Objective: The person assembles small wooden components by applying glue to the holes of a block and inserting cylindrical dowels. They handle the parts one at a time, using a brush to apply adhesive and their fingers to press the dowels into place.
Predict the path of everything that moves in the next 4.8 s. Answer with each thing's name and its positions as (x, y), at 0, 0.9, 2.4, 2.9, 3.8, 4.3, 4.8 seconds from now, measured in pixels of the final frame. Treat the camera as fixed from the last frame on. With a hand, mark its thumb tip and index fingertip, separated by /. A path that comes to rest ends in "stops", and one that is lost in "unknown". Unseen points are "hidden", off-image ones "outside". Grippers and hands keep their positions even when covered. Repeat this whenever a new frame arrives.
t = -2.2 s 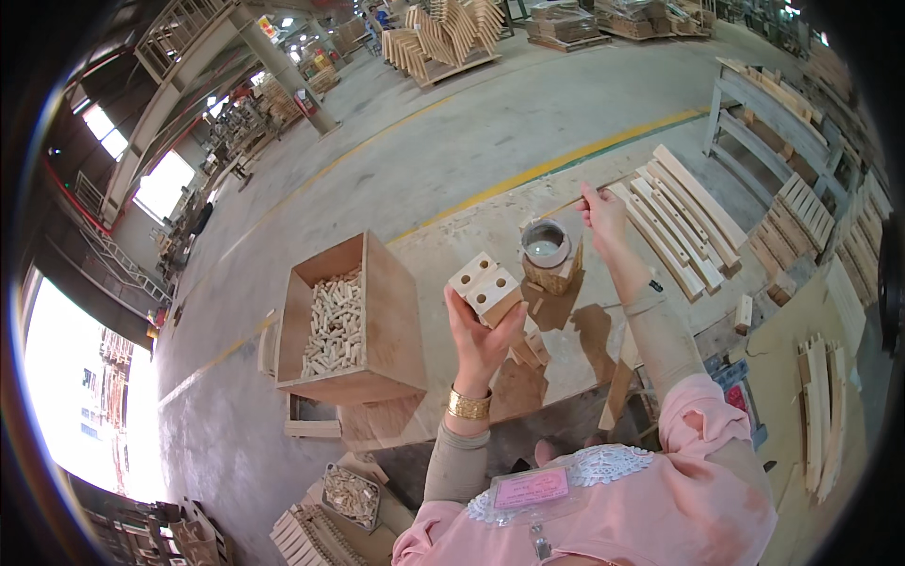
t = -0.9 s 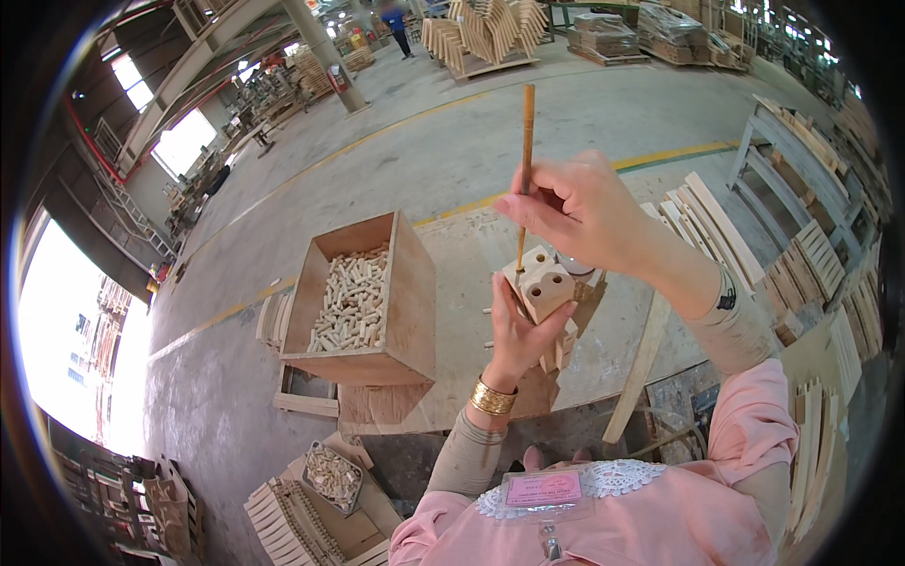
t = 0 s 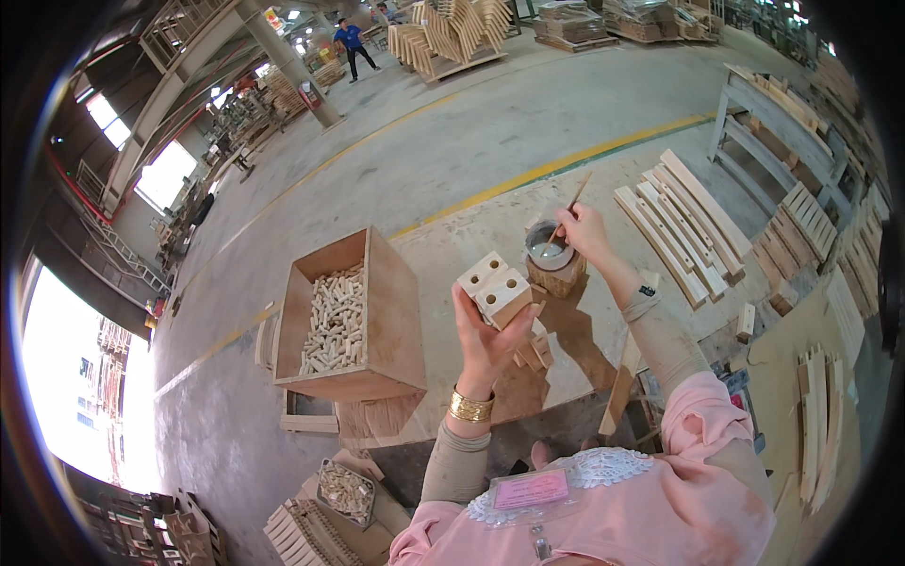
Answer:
thin glue brush stick: (568, 211) (591, 223) (561, 207) (566, 208) (581, 159) (496, 204) (546, 130)
right hand: (559, 209)/(562, 221) (598, 208)/(596, 221) (553, 209)/(561, 214) (557, 208)/(563, 219) (578, 139)/(576, 156) (477, 240)/(497, 233) (520, 141)/(523, 160)

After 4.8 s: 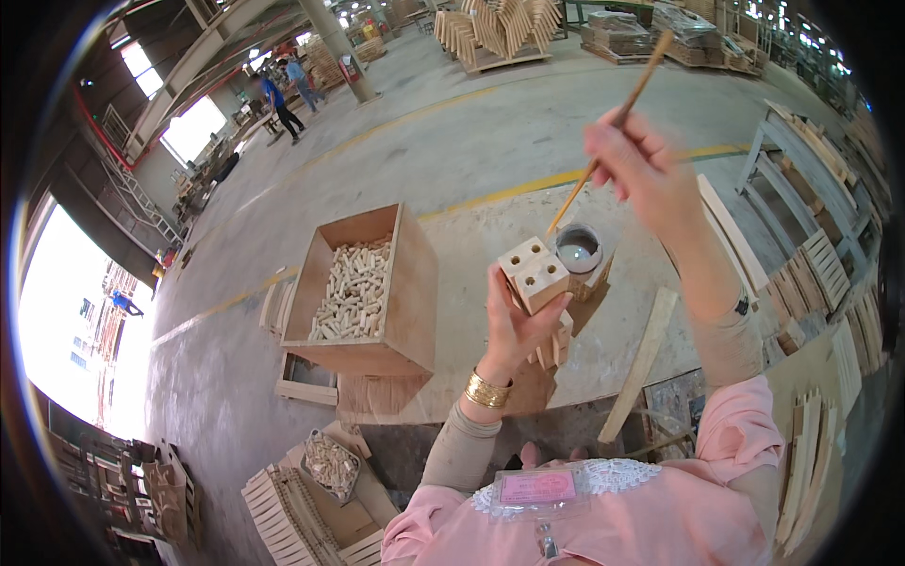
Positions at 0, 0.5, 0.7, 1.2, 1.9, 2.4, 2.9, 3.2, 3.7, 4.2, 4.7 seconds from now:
pair of drilled wooden pieces: (534, 277) (413, 333) (413, 336) (428, 322) (436, 323) (424, 324) (437, 315) (440, 311) (443, 307) (432, 305) (453, 297)
thin glue brush stick: (611, 133) (580, 211) stops
long wooden slat: (641, 365) (641, 365) (641, 365) (641, 365) (641, 365) (641, 365) (641, 365) (641, 365) (641, 365) (643, 366) (567, 176)
small wooden dowel: hidden hidden hidden (522, 294) (468, 289) (410, 284) (428, 277) (433, 271) (435, 264) (419, 263) (447, 256)
small wooden dowel: hidden hidden hidden hidden hidden hidden (508, 270) (443, 283) (445, 295) (437, 286) (465, 273)
left hand: (563, 298)/(525, 262) (442, 341)/(387, 312) (443, 340)/(391, 315) (466, 332)/(418, 310) (475, 327)/(427, 306) (464, 330)/(418, 302) (467, 326)/(424, 298) (474, 322)/(432, 292) (476, 317)/(433, 290) (467, 314)/(421, 282) (484, 309)/(446, 282)
right hand: (586, 138)/(584, 157) (602, 181)/(613, 183) (539, 273)/(542, 273) (522, 287)/(520, 285) (414, 290)/(416, 286) (473, 261)/(481, 263) (512, 280)/(510, 272) (454, 273)/(447, 262) (448, 294)/(438, 285) (628, 378)/(663, 345) (665, 330)/(656, 238)

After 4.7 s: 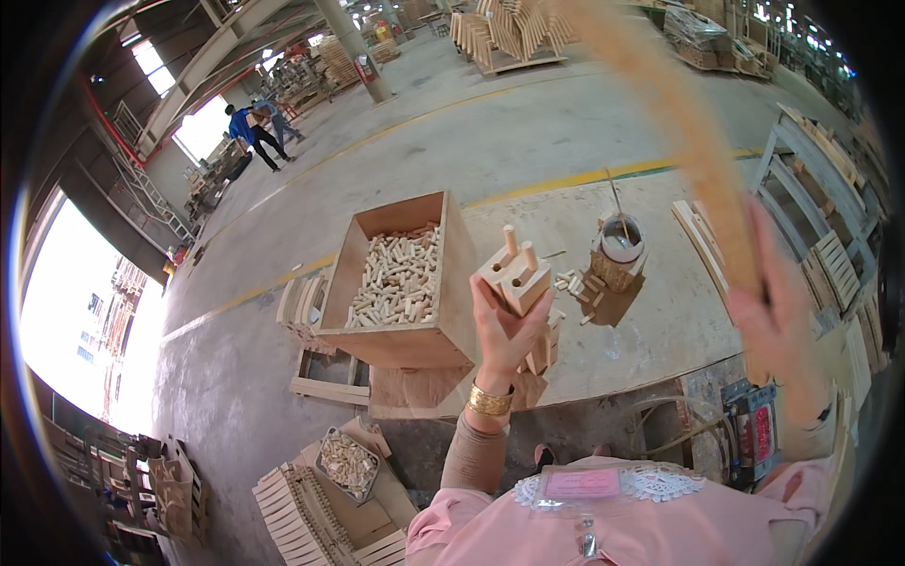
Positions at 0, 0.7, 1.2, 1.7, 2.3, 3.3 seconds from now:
pair of drilled wooden pieces: (516, 280) (510, 283) (476, 300) (467, 319) (478, 318) (471, 321)
thin glue brush stick: (618, 205) (618, 205) (618, 205) hidden hidden (653, 267)
round glue cup: (621, 238) (621, 238) (621, 238) (719, 237) (684, 200) (621, 235)
long wooden slat: (693, 149) (636, 223) (696, 317) (712, 301) stops
small wooden dowel: (511, 239) (508, 246) (462, 261) (436, 281) (452, 274) (442, 282)
small wooden dowel: (529, 256) (525, 263) (477, 280) (441, 304) (463, 299) (454, 308)
left hand: (547, 292)/(510, 264) (538, 296)/(494, 266) (506, 313)/(459, 283) (481, 327)/(444, 296) (503, 326)/(436, 295) (494, 330)/(437, 303)
right hand: (729, 300)/(724, 216) (701, 307)/(677, 230) (692, 321)/(704, 301) (701, 246)/(709, 240) (667, 233)/(667, 233) (653, 270)/(656, 269)

